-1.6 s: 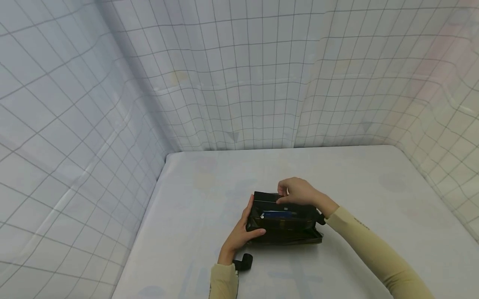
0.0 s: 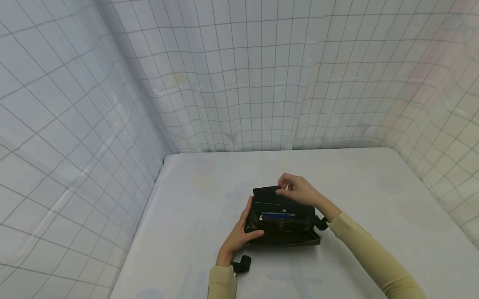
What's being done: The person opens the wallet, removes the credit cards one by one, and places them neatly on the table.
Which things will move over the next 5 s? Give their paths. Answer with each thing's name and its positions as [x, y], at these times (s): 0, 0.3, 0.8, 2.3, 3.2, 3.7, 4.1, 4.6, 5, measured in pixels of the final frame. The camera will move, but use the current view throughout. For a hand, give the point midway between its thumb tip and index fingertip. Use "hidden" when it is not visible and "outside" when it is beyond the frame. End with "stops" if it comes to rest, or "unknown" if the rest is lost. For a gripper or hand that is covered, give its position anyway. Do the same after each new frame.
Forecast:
plain black card with chip: [268, 194] [268, 194] [270, 189] [284, 173] [298, 170] [306, 172] [312, 176] [316, 183] [318, 186]
right hand: [270, 191] [270, 190] [270, 184] [286, 166] [300, 164] [308, 167] [313, 171] [317, 177] [319, 181]

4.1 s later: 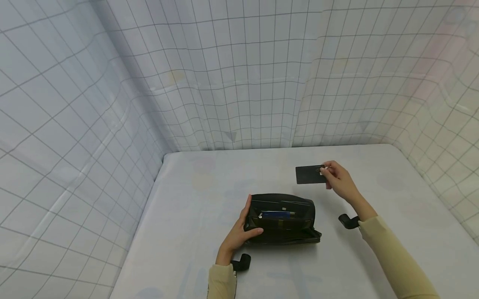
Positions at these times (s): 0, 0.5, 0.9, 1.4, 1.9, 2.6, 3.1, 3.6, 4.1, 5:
plain black card with chip: [311, 174] [316, 181] [318, 184] [319, 187] [321, 190] [320, 192] stops
right hand: [313, 169] [316, 175] [318, 178] [319, 181] [320, 184] [321, 186] [323, 189] [323, 191] stops

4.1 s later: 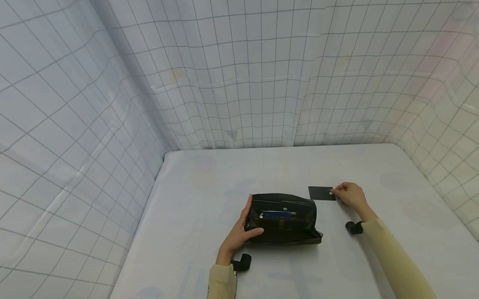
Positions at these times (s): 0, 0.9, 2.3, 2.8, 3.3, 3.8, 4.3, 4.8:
right hand: [326, 192] [326, 192] [301, 194] [296, 204] stops

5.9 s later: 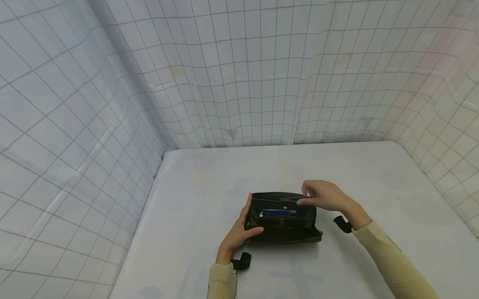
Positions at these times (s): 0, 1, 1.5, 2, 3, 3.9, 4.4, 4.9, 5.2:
black VIP card: [293, 199] [293, 198] [295, 198] [295, 197] [295, 193] [299, 190] [304, 185] [314, 179] [320, 177]
right hand: [294, 201] [298, 201] [300, 200] [298, 198] [298, 190] [302, 186] [307, 181] [318, 175] [323, 174]

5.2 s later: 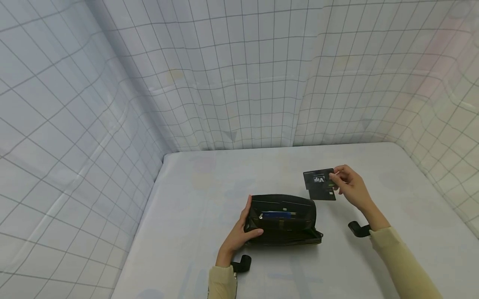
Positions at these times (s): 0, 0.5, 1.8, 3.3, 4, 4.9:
black VIP card: [320, 179] [330, 178] [347, 188] [349, 193] stops
right hand: [323, 175] [333, 175] [349, 184] [353, 192] [352, 193] unknown

